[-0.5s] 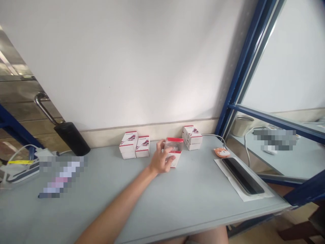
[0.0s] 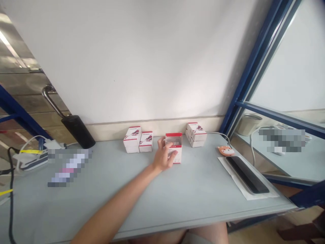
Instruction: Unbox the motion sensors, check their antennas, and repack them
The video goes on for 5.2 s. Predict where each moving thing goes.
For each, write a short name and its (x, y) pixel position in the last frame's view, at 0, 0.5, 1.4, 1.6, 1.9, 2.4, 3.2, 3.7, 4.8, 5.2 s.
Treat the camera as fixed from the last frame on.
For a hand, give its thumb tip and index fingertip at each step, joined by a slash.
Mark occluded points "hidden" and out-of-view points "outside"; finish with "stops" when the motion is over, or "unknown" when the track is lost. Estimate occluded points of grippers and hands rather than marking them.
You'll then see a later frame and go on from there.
white and red cardboard box: (174, 150) (173, 149) (175, 149) (175, 149) (174, 150) (170, 141) (146, 136) stops
white and red cardboard box: (196, 131) (196, 131) (196, 131) (196, 131) (196, 131) (196, 131) (196, 131) (192, 131) (166, 154) (167, 154)
left hand: (175, 152)/(173, 144) (175, 151)/(164, 138) (175, 157)/(172, 146) (177, 156)/(173, 144) (175, 156)/(169, 142) (157, 139)/(155, 134) (126, 136)/(129, 134) (143, 144)/(142, 142) (166, 163)/(164, 146) (167, 165)/(164, 146)

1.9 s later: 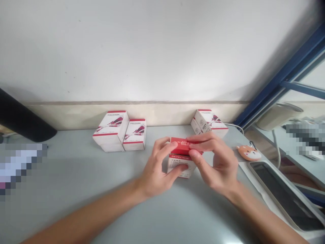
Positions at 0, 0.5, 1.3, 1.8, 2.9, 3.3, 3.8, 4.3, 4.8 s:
white and red cardboard box: (182, 158) (173, 139) (134, 127) stops
white and red cardboard box: (211, 123) (211, 123) (211, 123) (205, 122) (168, 168) (171, 172) (174, 179) (175, 173) (163, 158)
left hand: (182, 166)/(176, 147) (151, 136)/(148, 128) (98, 127)/(107, 122) (126, 147)/(124, 142) (166, 177)/(165, 152) (168, 184)/(166, 155) (166, 193)/(189, 201) (172, 185)/(180, 171) (161, 169)/(160, 167)
right hand: (193, 153)/(193, 155) (176, 157)/(187, 131) (130, 141)/(127, 124) (209, 124)/(214, 118) (179, 188)/(171, 158) (184, 192)/(172, 161) (195, 142)/(184, 144) (202, 152)/(191, 142) (187, 157)/(184, 158)

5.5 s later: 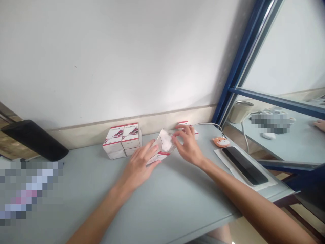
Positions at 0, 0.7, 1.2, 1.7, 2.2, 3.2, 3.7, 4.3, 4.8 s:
white and red cardboard box: (158, 151) (162, 147) (156, 145) stops
white motion sensor: (166, 144) (175, 135) (160, 161) (151, 167) (151, 167) (160, 178) (158, 178) (150, 169) (142, 163)
clear plastic bag: (167, 143) (178, 134) (161, 148) (151, 135) (151, 135) (151, 135) (151, 135) (151, 135) (145, 139)
left hand: (156, 160)/(157, 148) (165, 139)/(163, 130) (149, 160)/(160, 160) (150, 169)/(159, 156) (145, 159)/(158, 154) (152, 169)/(166, 166) (151, 169)/(165, 166) (143, 163)/(157, 166) (135, 162)/(141, 152)
right hand: (172, 137)/(173, 139) (187, 123)/(186, 128) (171, 137)/(173, 140) (165, 123)/(168, 122) (158, 143)/(160, 157) (194, 115)/(196, 119) (192, 116)/(195, 120) (161, 148)/(168, 152) (144, 137)/(147, 133)

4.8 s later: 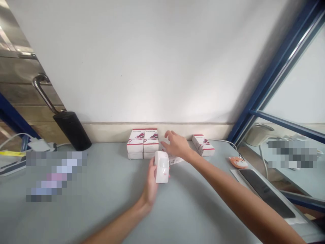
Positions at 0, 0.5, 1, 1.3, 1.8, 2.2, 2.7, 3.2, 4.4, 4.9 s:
white motion sensor: (162, 167) (167, 170) (164, 166) (168, 171) (166, 172) (166, 170) (164, 164) stops
clear plastic bag: (165, 144) (174, 143) (173, 146) (172, 144) (179, 146) (175, 145) (168, 146) (171, 149) (171, 148) (166, 145)
left hand: (157, 164)/(160, 156) (160, 165)/(166, 156) (158, 162)/(166, 156) (161, 164)/(168, 160) (161, 164)/(162, 158) (161, 164)/(163, 159) (164, 164)/(161, 155) (161, 163)/(163, 157) (164, 159)/(164, 153) (163, 157)/(157, 159)
right hand: (164, 142)/(166, 139) (172, 141)/(173, 137) (179, 147)/(176, 144) (182, 155)/(177, 150) (180, 163)/(172, 157) (179, 162)/(174, 155) (176, 161)/(171, 153) (176, 164)/(169, 162) (171, 167)/(167, 156) (174, 157)/(173, 154)

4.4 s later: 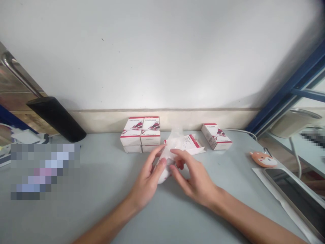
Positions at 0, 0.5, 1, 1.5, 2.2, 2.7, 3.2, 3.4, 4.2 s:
white motion sensor: (166, 166) (164, 167) (174, 172) (175, 167) (173, 163) (172, 165) (157, 151) (156, 149) (157, 153)
clear plastic bag: (174, 144) (167, 140) (176, 155) (182, 166) (175, 159) (173, 163) (157, 149) (156, 148) (158, 153)
left hand: (165, 159)/(165, 149) (163, 156)/(156, 158) (170, 171)/(168, 153) (172, 175)/(172, 158) (174, 178)/(172, 153) (176, 177)/(173, 160) (153, 146)/(157, 136) (151, 145)/(157, 137) (153, 149)/(155, 135)
right hand: (174, 169)/(169, 156) (179, 155)/(177, 150) (180, 167)/(180, 162) (180, 177)/(177, 168) (180, 177)/(177, 172) (175, 182)/(174, 173) (173, 176)/(172, 171) (174, 174)/(173, 169) (181, 168)/(184, 165)

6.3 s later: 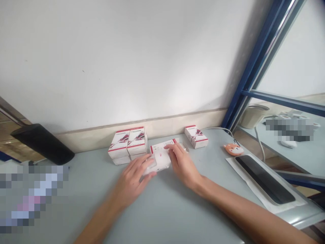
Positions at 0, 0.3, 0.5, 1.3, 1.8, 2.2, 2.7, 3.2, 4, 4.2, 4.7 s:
white and red cardboard box: (164, 147) (164, 147) (164, 147) (164, 147) (164, 147) (164, 147) (164, 147) (176, 142) (161, 165) (160, 164) (161, 157)
white motion sensor: (156, 162) (155, 165) (155, 167) (154, 174) (159, 162) (145, 171) (153, 150) (184, 131) (160, 144) (159, 146) (161, 158)
clear plastic bag: (157, 162) (156, 165) (156, 167) (154, 175) (160, 162) (145, 171) (152, 150) (184, 128) (159, 141) (159, 144) (161, 157)
left hand: (153, 175)/(154, 162) (152, 172)/(155, 161) (152, 169)/(154, 164) (149, 162)/(158, 172) (156, 171)/(155, 160) (136, 154)/(143, 167) (133, 135)/(146, 137) (180, 148)/(174, 135) (162, 166)/(145, 143) (160, 163)/(146, 143) (161, 169)/(152, 148)
right hand: (172, 152)/(165, 151) (171, 151)/(165, 152) (171, 152)/(165, 152) (169, 152)/(164, 150) (175, 143)/(174, 144) (164, 172)/(158, 172) (165, 162)/(160, 144) (185, 134)/(187, 132) (173, 156)/(168, 145) (174, 153)/(168, 149) (174, 155)/(168, 158)

